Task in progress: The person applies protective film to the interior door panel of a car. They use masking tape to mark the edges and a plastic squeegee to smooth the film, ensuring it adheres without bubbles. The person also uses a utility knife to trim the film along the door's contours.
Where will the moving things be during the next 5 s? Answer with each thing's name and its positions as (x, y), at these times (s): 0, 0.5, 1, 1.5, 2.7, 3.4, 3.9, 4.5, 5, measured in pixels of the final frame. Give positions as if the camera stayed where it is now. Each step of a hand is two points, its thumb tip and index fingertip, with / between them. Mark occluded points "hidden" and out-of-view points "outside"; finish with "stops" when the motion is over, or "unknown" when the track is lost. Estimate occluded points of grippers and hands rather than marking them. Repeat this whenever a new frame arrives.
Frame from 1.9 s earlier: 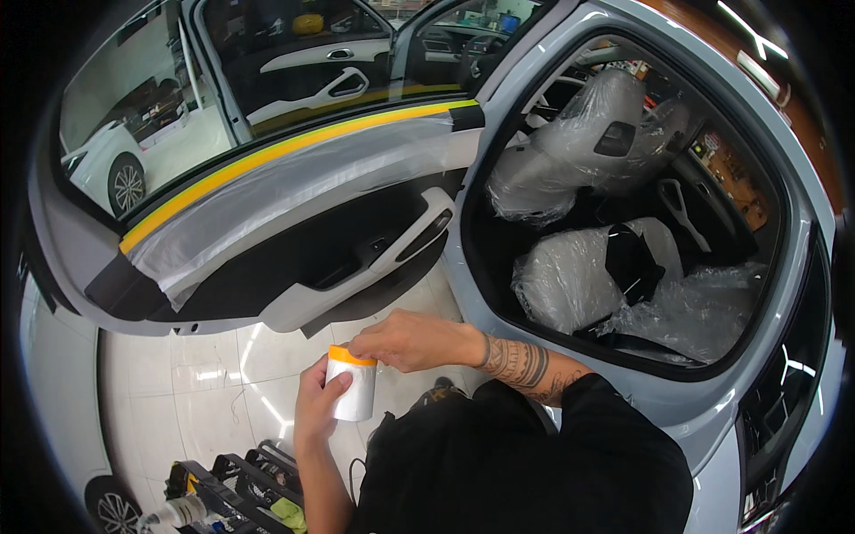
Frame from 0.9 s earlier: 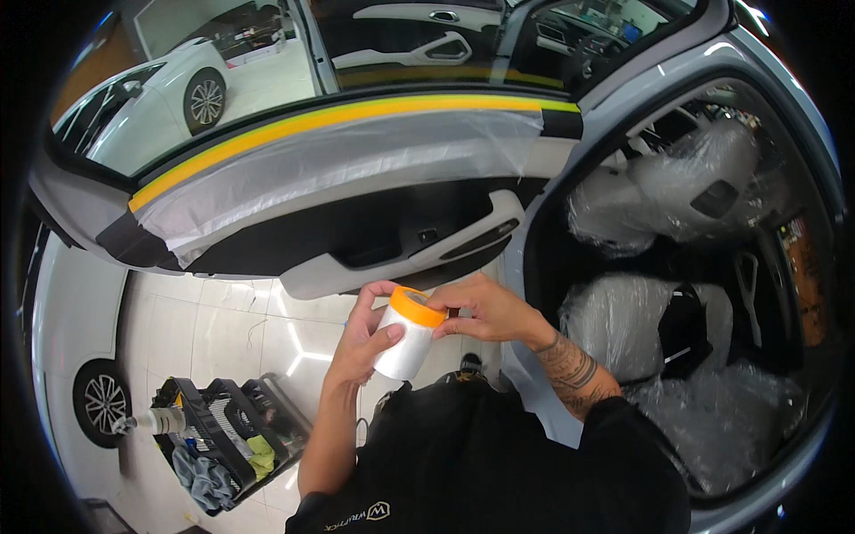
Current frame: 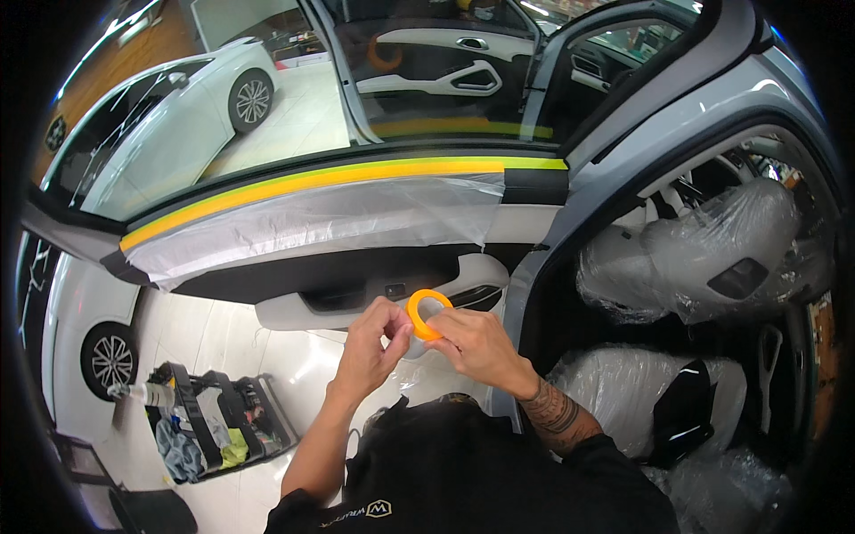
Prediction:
roll of masking film with orange tape edge: (426, 320) (373, 330) (357, 341) (379, 342) (358, 354) (364, 368) (458, 372) (623, 266) (602, 221)
short piece of clear film with orange tape: hidden hidden hidden hidden hidden hidden hidden (551, 257) (538, 209)
left hand: (408, 328)/(404, 323) (352, 333)/(351, 320) (338, 344)/(333, 340) (358, 342)/(359, 331) (337, 342)/(336, 342) (351, 365)/(349, 359) (438, 347)/(432, 339) (497, 221)/(487, 229) (487, 184)/(480, 186)
right hand: (427, 346)/(432, 329) (369, 351)/(378, 338) (353, 362)/(360, 354) (371, 360)/(383, 351) (346, 365)/(358, 351) (353, 389)/(366, 370) (452, 403)/(479, 377) (600, 231)/(611, 238) (570, 190)/(602, 196)

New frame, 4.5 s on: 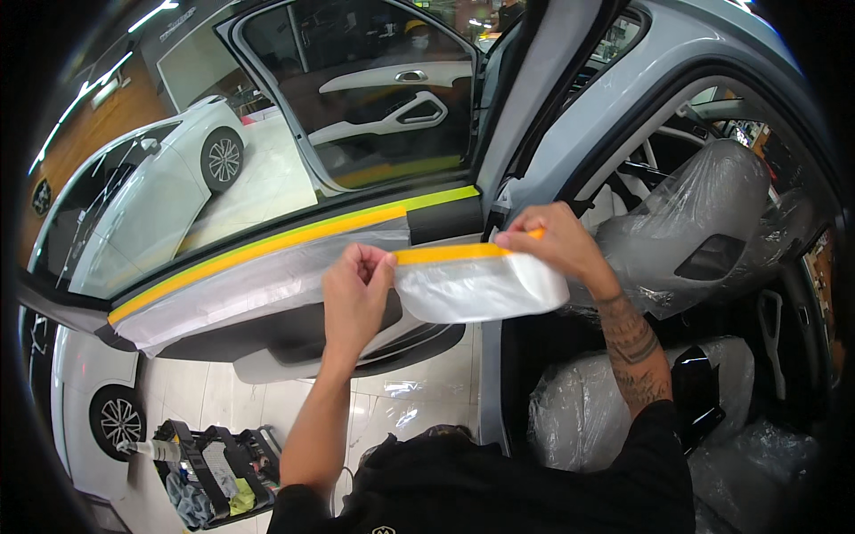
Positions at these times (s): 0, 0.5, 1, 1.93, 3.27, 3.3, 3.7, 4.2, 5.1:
roll of masking film with orange tape edge: (540, 271) (517, 229) (500, 228) (501, 232) (531, 225) (531, 225) (521, 220) (508, 227) (496, 226)
short piece of clear film with orange tape: (454, 280) (441, 236) (433, 231) (435, 240) (442, 240) (442, 240) (440, 234) (430, 231) (442, 223)
left hand: (391, 258)/(385, 267) (386, 223)/(379, 227) (382, 220)/(374, 224) (438, 247)/(445, 204) (456, 239)/(472, 200) (455, 240)/(473, 200) (455, 233)/(477, 198) (452, 224)/(471, 196) (477, 216)/(520, 206)
right hand: (501, 243)/(523, 245) (473, 207)/(514, 203) (465, 199)/(501, 199) (463, 207)/(504, 206) (500, 205)/(534, 203) (501, 204)/(534, 202) (497, 204)/(523, 197) (490, 214)/(518, 211) outside

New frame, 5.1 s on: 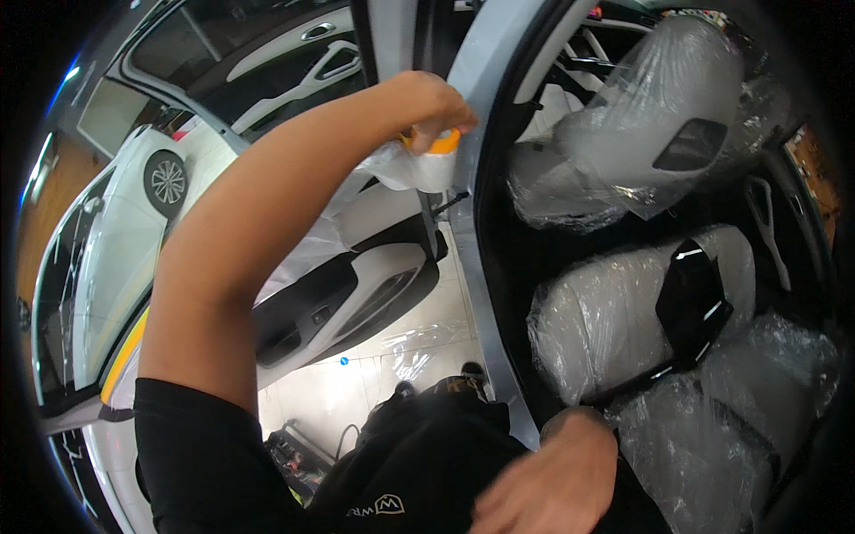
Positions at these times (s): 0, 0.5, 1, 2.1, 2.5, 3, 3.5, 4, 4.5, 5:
roll of masking film with orange tape edge: (433, 158) hidden hidden (508, 125) (470, 125) (469, 137) stops
slim metal utility knife: hidden hidden hidden hidden hidden hidden hidden (494, 254) (468, 202) (454, 171)
short piece of clear film with orange tape: (374, 171) hidden hidden (404, 173) stops
left hand: (406, 153)/(456, 128) (533, 138)/(535, 120) (250, 477)/(251, 475) outside (223, 332)/(210, 287) (451, 130)/(468, 120) (443, 130)/(473, 119) (443, 135)/(475, 120) (455, 137)/(480, 116) (453, 138)/(472, 119)
right hand: outside (481, 132)/(482, 103) (489, 107)/(489, 106) (503, 123)/(506, 119) (466, 127)/(484, 105) (447, 134)/(500, 95) outside (483, 272)/(474, 258) (475, 217)/(470, 210) (458, 182)/(465, 188)

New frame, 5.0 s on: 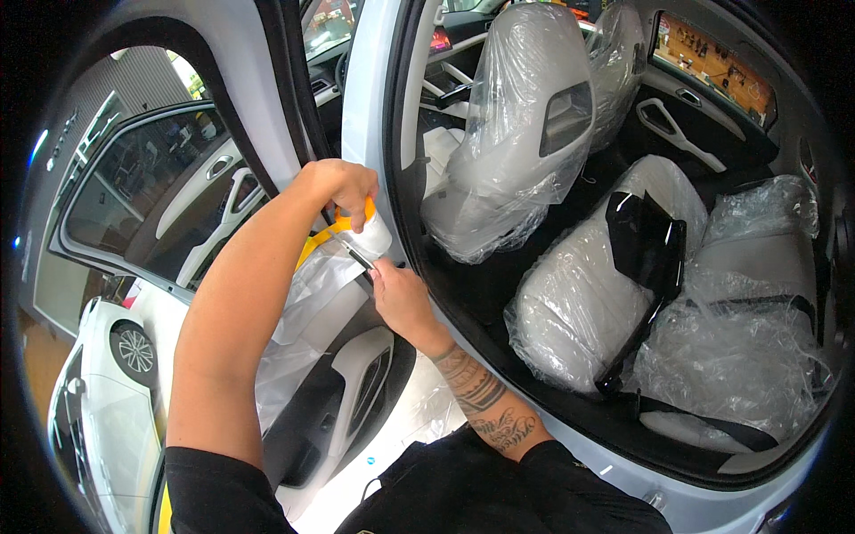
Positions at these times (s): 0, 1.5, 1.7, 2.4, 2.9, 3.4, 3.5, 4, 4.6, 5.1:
roll of masking film with orange tape edge: (365, 230) (368, 228) (368, 228) (370, 227) (379, 223) (399, 197) (409, 183) (443, 274) (447, 284) (352, 275)
slim metal utility knife: (363, 262) (359, 256) (360, 257) (372, 265) (397, 272) (475, 324) (478, 331) (515, 276) (438, 251) (351, 225)
short piece of clear film with orange tape: (321, 276) (321, 276) (321, 276) (321, 276) (321, 276) (321, 276) (321, 276) (321, 276) (310, 313) (306, 311)
left hand: (350, 233)/(361, 207) (353, 236)/(366, 205) (355, 232)/(371, 198) (357, 231)/(374, 198) (365, 227)/(385, 198) (381, 205)/(393, 174) (388, 191)/(398, 158) (436, 264)/(421, 243) (341, 328)/(306, 331) (352, 339)/(349, 337)
right hand: (371, 270)/(379, 271) (367, 271)/(376, 276) (371, 274)/(380, 279) (382, 277)/(392, 282) (414, 290)/(418, 290) (482, 336)/(484, 335) (487, 341)/(489, 340) (513, 282)/(504, 302) (466, 282)/(435, 269) (370, 270)/(339, 257)

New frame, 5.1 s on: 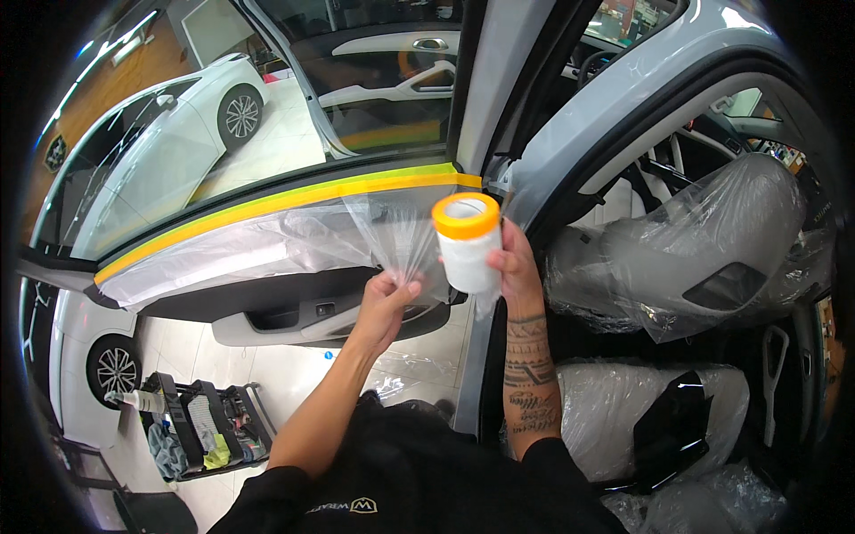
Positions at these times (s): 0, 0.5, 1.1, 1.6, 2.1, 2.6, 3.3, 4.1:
roll of masking film with orange tape edge: (469, 242) (449, 224) (556, 302) (541, 310) (536, 308) (471, 332) (209, 417) hidden
slim metal utility knife: (508, 203) (486, 197) hidden hidden hidden hidden (201, 388) (298, 398)
left hand: (417, 285)/(416, 281) (353, 405)/(351, 407) (430, 247)/(421, 173) (425, 203)/(454, 174) (373, 226)/(374, 172) (140, 274)/(114, 253) (197, 410)/(200, 392) (251, 438)/(256, 435)
right hand: (488, 255)/(473, 216) (468, 234)/(467, 210) (582, 318)/(552, 276) (567, 325)/(538, 286) (563, 318)/(536, 285) (496, 342)/(468, 309) (207, 422)/(217, 406) (301, 405)/(305, 406)

